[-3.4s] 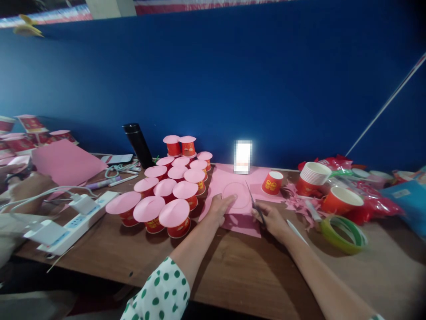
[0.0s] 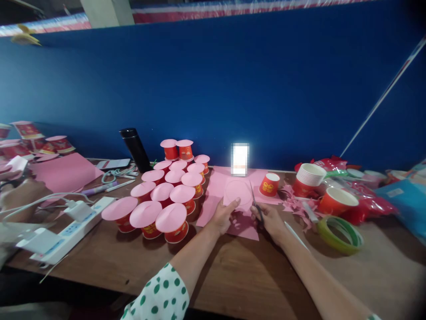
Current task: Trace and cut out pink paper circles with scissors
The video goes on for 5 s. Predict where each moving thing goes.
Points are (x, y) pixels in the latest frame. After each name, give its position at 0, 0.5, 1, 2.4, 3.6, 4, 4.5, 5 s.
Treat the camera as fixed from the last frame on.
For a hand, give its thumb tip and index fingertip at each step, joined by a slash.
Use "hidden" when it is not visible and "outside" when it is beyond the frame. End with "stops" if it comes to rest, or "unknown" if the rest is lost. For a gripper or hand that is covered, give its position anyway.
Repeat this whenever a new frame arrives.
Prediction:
dark-handled scissors: (255, 205) (255, 204) (254, 205) (252, 208) (256, 212) (259, 210) (260, 215) (253, 210)
pink paper piece with traced circle: (237, 194) (238, 193) (237, 193) (233, 193) (231, 193) (229, 194) stops
left hand: (239, 198)/(239, 195) (239, 198)/(240, 199) (239, 199)/(240, 197) (239, 199)/(237, 201) (238, 199)/(235, 201) (237, 202)/(234, 203) stops
right hand: (250, 208)/(252, 211) (250, 208)/(249, 207) (249, 209)/(248, 206) (247, 216)/(245, 207) (249, 215)/(260, 222) (252, 212)/(258, 219) (253, 216)/(262, 221) (251, 216)/(254, 208)

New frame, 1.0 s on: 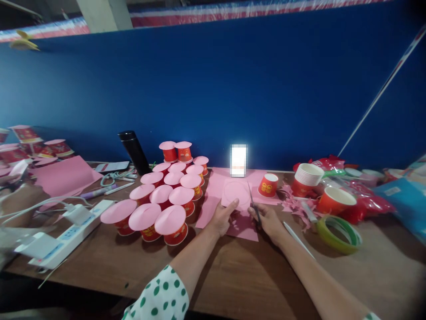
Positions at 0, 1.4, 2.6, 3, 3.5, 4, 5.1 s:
dark-handled scissors: (253, 205) (251, 209) (255, 213) (258, 211) (258, 216) (251, 211) (244, 217)
pink paper piece with traced circle: (236, 194) (232, 194) (230, 194) (228, 195) (228, 196) (225, 195) (218, 194)
left hand: (238, 200)/(239, 198) (238, 200)/(236, 202) (237, 200)/(234, 202) (236, 203)/(233, 204) (237, 204)/(234, 205) (233, 203)/(234, 206) (226, 199)/(226, 199)
right hand: (248, 210)/(247, 207) (246, 217)/(244, 208) (247, 216)/(258, 223) (251, 213)/(257, 220) (252, 217)/(261, 221) (250, 217)/(253, 209) (243, 228)/(241, 217)

